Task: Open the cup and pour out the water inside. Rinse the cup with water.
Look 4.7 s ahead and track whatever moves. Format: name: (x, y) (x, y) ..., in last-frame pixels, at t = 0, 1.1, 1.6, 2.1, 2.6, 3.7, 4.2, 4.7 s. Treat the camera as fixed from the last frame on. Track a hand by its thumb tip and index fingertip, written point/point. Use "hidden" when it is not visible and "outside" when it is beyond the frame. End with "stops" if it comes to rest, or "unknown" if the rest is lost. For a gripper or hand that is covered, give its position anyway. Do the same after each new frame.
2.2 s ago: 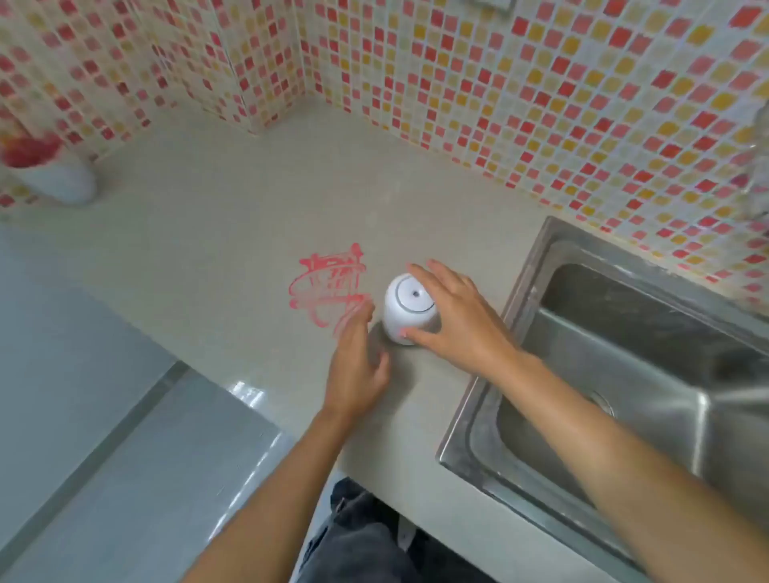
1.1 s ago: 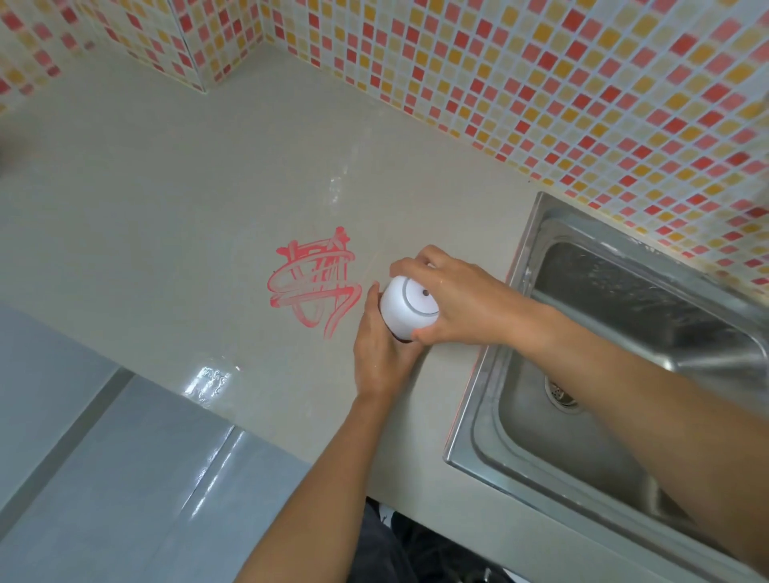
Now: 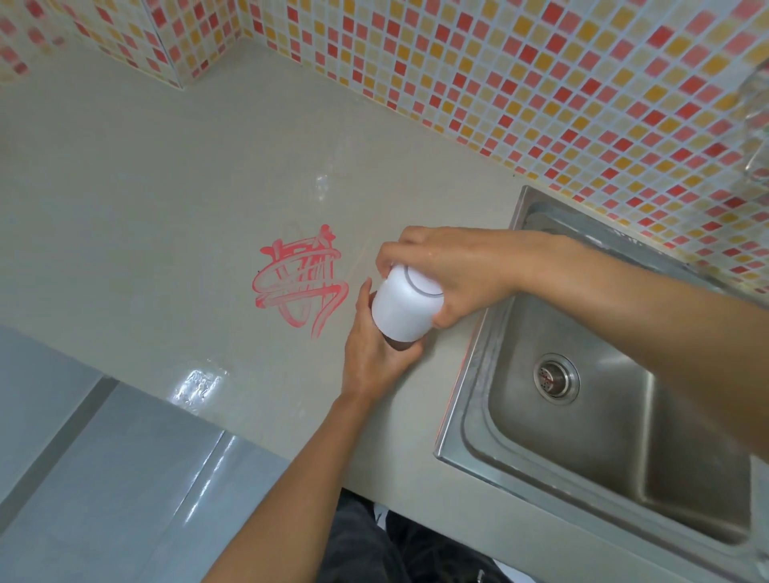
white cup lid: (406, 303) (444, 266) (424, 272) stops
clear plastic cup: (394, 340) (403, 306) (459, 354) (581, 415) (589, 421) (697, 356) outside outside
left hand: (426, 339)/(373, 278) (432, 328)/(393, 282) (483, 384)/(456, 326) (570, 447)/(572, 388) (546, 419)/(596, 398) (685, 383)/(683, 333) outside outside
right hand: (434, 319)/(387, 273) (422, 299)/(458, 244) (522, 377)/(561, 341) (634, 487)/(658, 469) (631, 492)/(653, 470) outside (763, 354)/(763, 345) (767, 347)/(763, 350)

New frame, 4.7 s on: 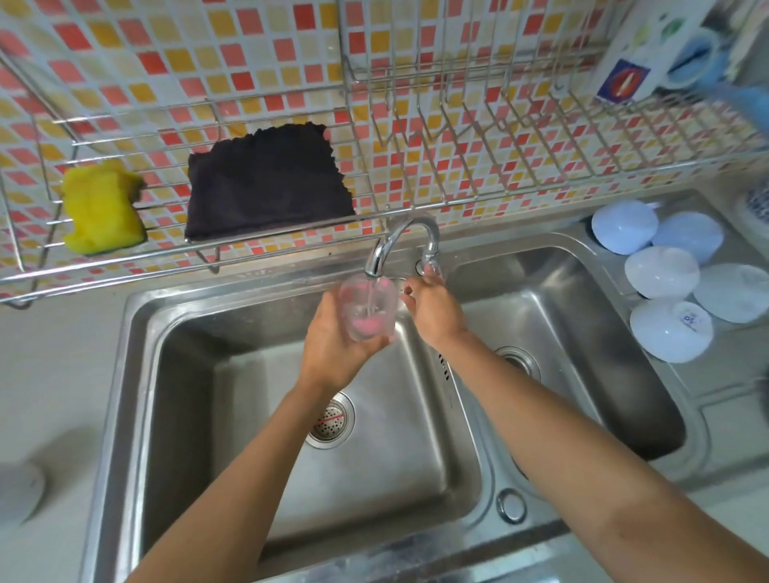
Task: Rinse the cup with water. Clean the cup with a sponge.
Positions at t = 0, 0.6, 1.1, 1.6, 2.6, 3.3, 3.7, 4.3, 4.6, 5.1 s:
clear plastic cup: (368, 308) (365, 316) (356, 333) (351, 368) (327, 379) (114, 415) (77, 439) (189, 383) (228, 362) (244, 365)
yellow sponge: (102, 208) (102, 208) (102, 208) (102, 208) (102, 208) (94, 202) outside (235, 381) (276, 348) (286, 362)
left hand: (394, 332)/(357, 288) (390, 347)/(352, 296) (376, 367)/(340, 317) (359, 398)/(340, 344) (312, 394)/(326, 357) (139, 447)/(86, 388) (98, 465)/(41, 401) (186, 410)/(162, 333) (232, 397)/(215, 326) (252, 396)/(238, 329)
right hand: (407, 292)/(411, 294) (427, 283)/(422, 282) (444, 296)/(447, 285) (455, 381)/(451, 344) (460, 381)/(452, 344) (62, 199)/(68, 165) outside (241, 420)/(196, 395) (288, 383)/(249, 364) (306, 385)/(265, 370)

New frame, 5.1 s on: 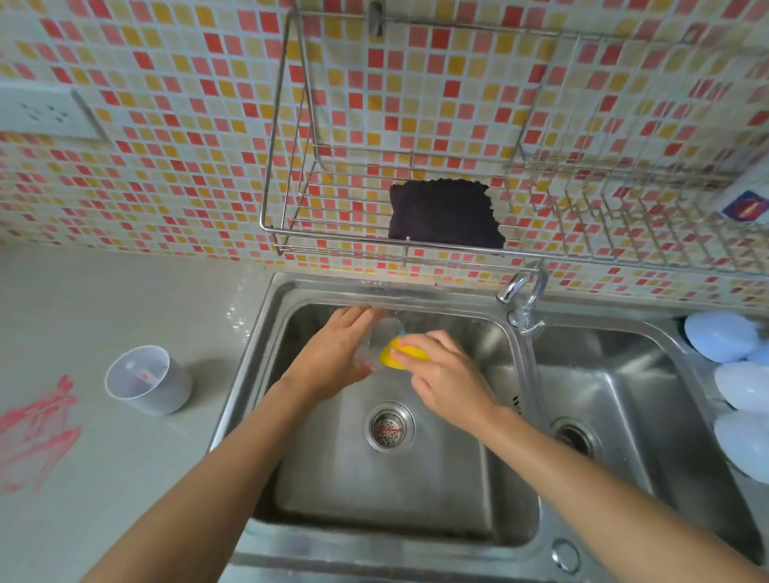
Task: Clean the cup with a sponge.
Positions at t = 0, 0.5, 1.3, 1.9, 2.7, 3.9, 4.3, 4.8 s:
yellow sponge: (401, 353) (385, 365) (394, 355) (388, 353) (390, 373) (404, 339) (392, 356) (393, 369)
left hand: (374, 370)/(385, 313) (373, 373)/(386, 317) (367, 380)/(380, 320) (396, 388)/(371, 317) (371, 389)/(385, 323) (385, 379)/(393, 313) (382, 388)/(394, 322) (384, 392)/(399, 326)
right hand: (420, 374)/(394, 351) (401, 373)/(382, 363) (412, 363)/(395, 357) (407, 362)/(392, 357) (402, 376)/(386, 369) (417, 356)/(400, 352) (412, 368)/(392, 361) (411, 386)/(394, 383)

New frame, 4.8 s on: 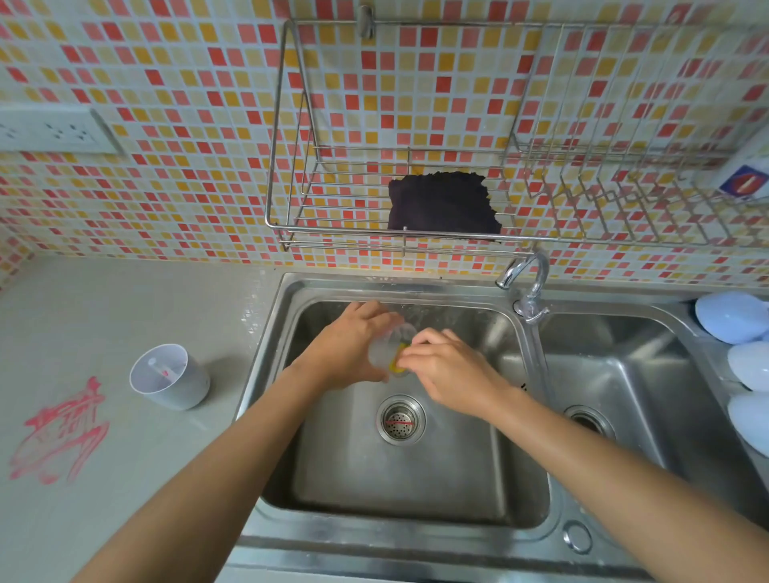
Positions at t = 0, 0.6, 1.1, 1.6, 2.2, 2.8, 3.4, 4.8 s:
clear plastic cup: (389, 345) (377, 327) (371, 328) (365, 329) (354, 326) stops
yellow sponge: (399, 358) (386, 340) (379, 340) (384, 367) (365, 336) (358, 341) (366, 325) (364, 334)
left hand: (391, 379)/(403, 315) (389, 363)/(373, 300) (372, 363)/(385, 303) (362, 363)/(379, 303) (366, 365)/(360, 297) (353, 354)/(365, 297) stops
right hand: (417, 373)/(400, 371) (399, 350)/(387, 346) (387, 350)/(373, 343) (376, 354)/(365, 346) (385, 352)/(366, 342) (370, 347)/(351, 342) (381, 349)/(359, 334) (380, 344)/(359, 335)

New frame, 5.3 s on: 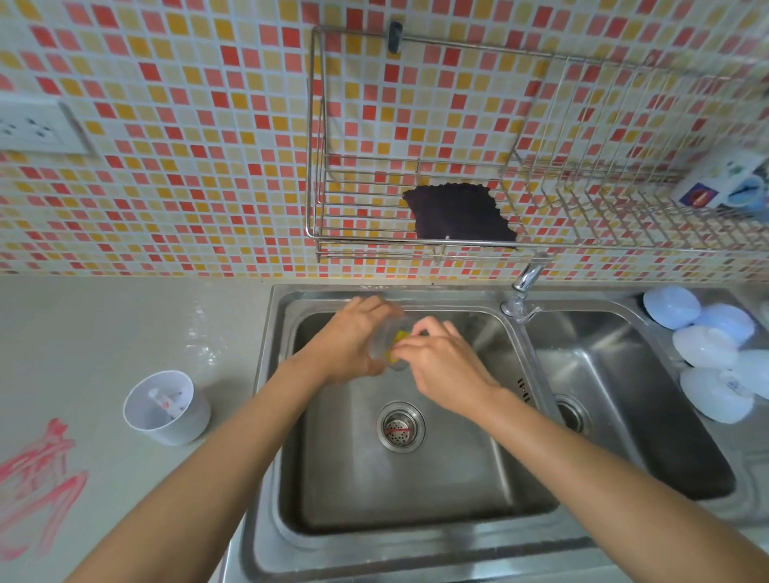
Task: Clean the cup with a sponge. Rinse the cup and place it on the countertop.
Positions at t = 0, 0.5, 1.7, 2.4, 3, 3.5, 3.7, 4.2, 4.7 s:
clear plastic cup: (389, 341) (387, 337) (374, 345) (380, 344) (380, 352) (356, 351) (358, 340) (398, 336) (476, 338)
yellow sponge: (396, 346) (399, 349) (401, 380) (395, 349) (396, 346) (422, 293) (416, 189) (360, 223) (300, 225)
left hand: (386, 371)/(401, 310) (385, 370)/(398, 307) (376, 380)/(383, 317) (386, 382)/(394, 316) (384, 388)/(391, 323) (366, 387)/(359, 316) (372, 374)/(359, 304) (417, 370)/(395, 302) (482, 378)/(467, 330)
right hand: (418, 371)/(397, 366) (413, 367)/(390, 357) (395, 372)/(378, 364) (413, 370)/(391, 360) (421, 368)/(397, 358) (427, 288)/(412, 275) (427, 180)/(416, 158) (375, 203)/(377, 199) (518, 318)/(538, 294)

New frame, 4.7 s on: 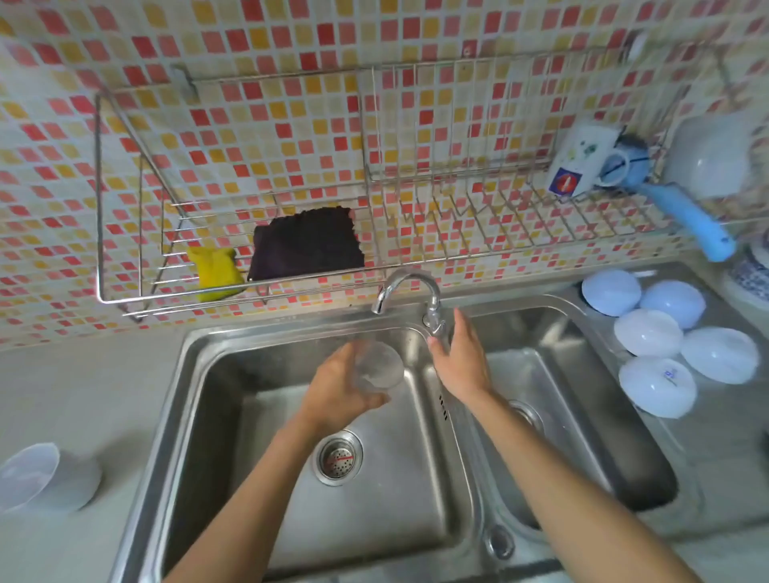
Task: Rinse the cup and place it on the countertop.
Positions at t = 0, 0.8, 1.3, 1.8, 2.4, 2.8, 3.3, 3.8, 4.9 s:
clear plastic cup: (376, 367) (409, 346) (398, 358) (412, 355) (413, 347) (414, 359) (396, 417) (373, 429) (152, 506)
chrome faucet handle: (436, 325) (458, 330) stops
left hand: (382, 406)/(369, 360) (427, 358)/(400, 331) (420, 364)/(385, 339) (432, 370)/(401, 339) (434, 358)/(402, 326) (434, 377)/(404, 342) (404, 439)/(389, 396) (383, 445)/(381, 398) (191, 503)/(120, 493)
right hand: (429, 343)/(451, 316) (445, 355)/(439, 340) (451, 353)/(441, 340) (439, 352)/(439, 343) (464, 330)/(459, 332) (467, 419)/(467, 388) (468, 423)/(466, 391) (468, 415)/(468, 389) (286, 486)/(296, 439)

